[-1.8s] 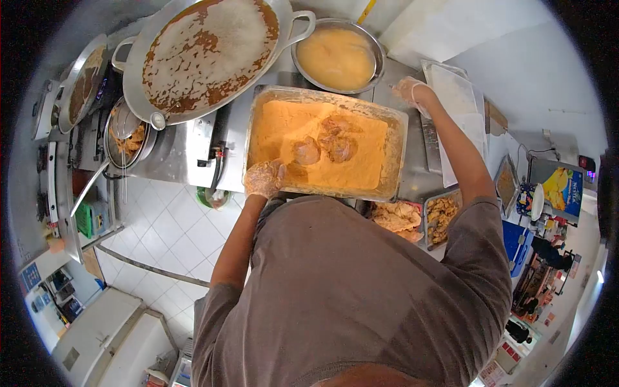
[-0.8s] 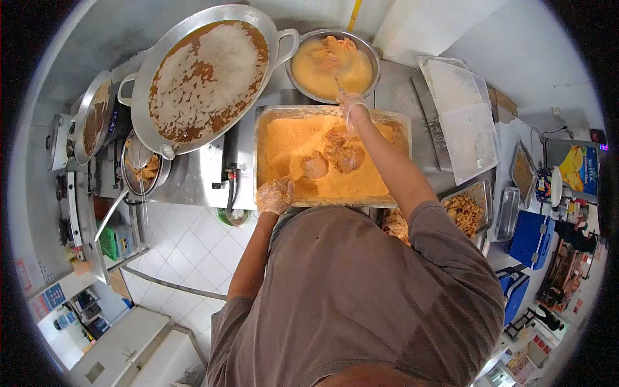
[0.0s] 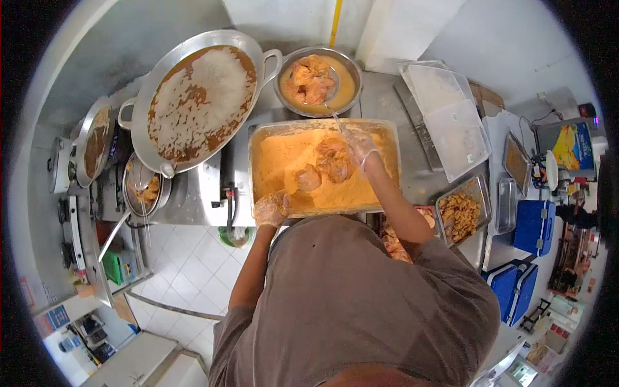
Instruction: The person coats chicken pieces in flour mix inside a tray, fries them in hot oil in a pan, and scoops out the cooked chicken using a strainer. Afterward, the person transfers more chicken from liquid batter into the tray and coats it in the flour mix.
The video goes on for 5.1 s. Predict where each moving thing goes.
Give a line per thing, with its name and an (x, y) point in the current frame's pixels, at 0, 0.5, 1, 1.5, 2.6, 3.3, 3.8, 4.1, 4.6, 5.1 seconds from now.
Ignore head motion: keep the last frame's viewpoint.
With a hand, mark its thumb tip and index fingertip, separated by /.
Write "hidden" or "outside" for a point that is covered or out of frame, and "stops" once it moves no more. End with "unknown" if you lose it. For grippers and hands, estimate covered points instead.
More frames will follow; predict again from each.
metal mesh strainer: (327, 104) (339, 112) (341, 112) (345, 111) (344, 144) (357, 91) (317, 94) (318, 93) (327, 103) (333, 103)
batch of raw chicken pieces: (310, 80) (326, 89) (332, 83) (335, 86) (309, 167) stops
single raw chicken piece: hidden hidden hidden hidden hidden hidden (289, 83) (289, 81) (302, 84) (312, 77)
right hand: (342, 131)/(343, 136) (349, 137)/(353, 145) (350, 140)/(353, 146) (355, 142)/(357, 150) (376, 202)/(379, 188) (379, 103)/(379, 104) (331, 109)/(330, 116) (337, 112)/(335, 118) (347, 127)/(345, 132) (349, 132)/(346, 136)

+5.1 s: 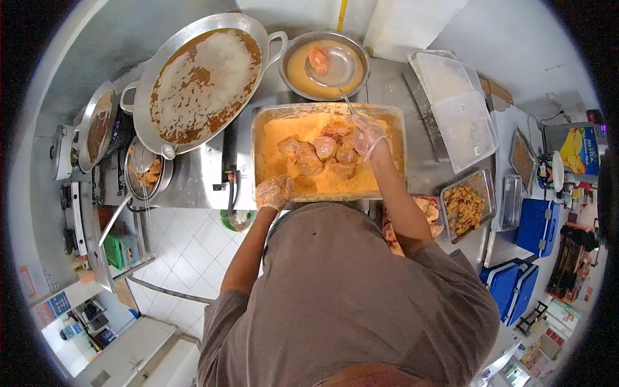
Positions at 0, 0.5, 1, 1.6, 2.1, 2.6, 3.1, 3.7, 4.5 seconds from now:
metal mesh strainer: (339, 86) (344, 101) (349, 60) (349, 71) (343, 92) stops
batch of raw chicken pieces: (312, 152) (312, 152) (312, 152) (312, 152) (312, 152) (322, 151) (324, 148) (326, 145) (322, 149)
single raw chicken piece: (318, 60) (319, 75) (308, 175) (308, 175) (308, 175) (308, 175) (322, 165) hidden hidden
left hand: (290, 181)/(285, 180) (290, 180)/(285, 180) (291, 180)/(285, 181) (290, 180)/(285, 179) (296, 180)/(287, 180) (302, 167)/(293, 168) (317, 147)/(333, 158) (298, 154)/(292, 147) (308, 182)/(305, 178)
right hand: (355, 116)/(351, 120) (362, 157)/(363, 155) (369, 104)/(375, 102) (357, 91)/(360, 96) (358, 96)/(356, 105) (358, 173)/(361, 167) (343, 174)/(337, 170) (356, 143)/(362, 139) (330, 187)/(331, 172)

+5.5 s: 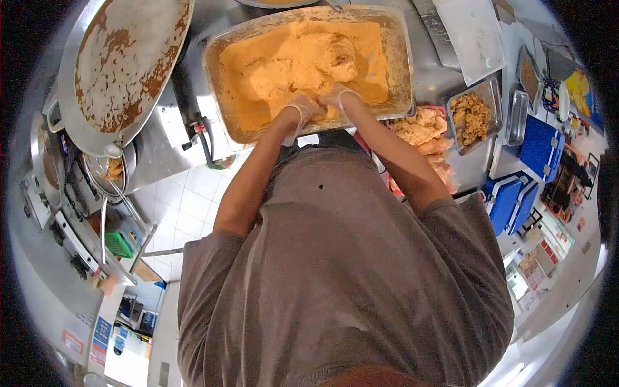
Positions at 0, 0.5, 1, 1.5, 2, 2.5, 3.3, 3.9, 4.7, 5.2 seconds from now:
batch of raw chicken pieces: (308, 64) (314, 62) (308, 66) (313, 62) (317, 67) (312, 75) (310, 79) (304, 86) (308, 72) (315, 79)
left hand: (324, 112)/(319, 110) (282, 96)/(274, 91) (333, 110)/(325, 105) (261, 62)/(257, 84) (287, 41)/(277, 46) (293, 41)/(286, 35) (295, 60)/(278, 51) (289, 64)/(283, 76) (284, 62)/(277, 58) (301, 74)/(296, 73)
right hand: (319, 102)/(326, 101) (359, 69)/(364, 67) (330, 104)/(333, 101) (344, 41)/(361, 36) (341, 51)/(343, 47) (312, 43)/(317, 35) (324, 62)/(323, 56) (308, 74)/(306, 67) (338, 62)/(328, 58) (329, 58)/(324, 59)

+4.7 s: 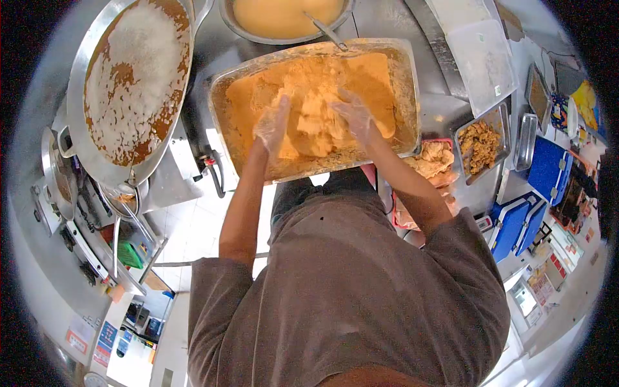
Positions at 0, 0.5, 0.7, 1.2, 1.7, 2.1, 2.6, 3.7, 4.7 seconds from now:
left hand: (289, 104)/(283, 96) (308, 114)/(303, 109) (294, 125)/(289, 111) (303, 122)/(295, 107) (304, 92)/(294, 92) (277, 120)/(258, 117) (282, 92)/(286, 96) (289, 65)/(280, 72) (252, 98)/(270, 100)
right hand: (343, 103)/(334, 97) (334, 100)/(330, 98) (356, 104)/(347, 95) (324, 115)/(312, 95) (317, 92)/(324, 92) (357, 114)/(356, 106) (336, 104)/(328, 92) (311, 64)/(312, 68) (345, 97)/(343, 94)

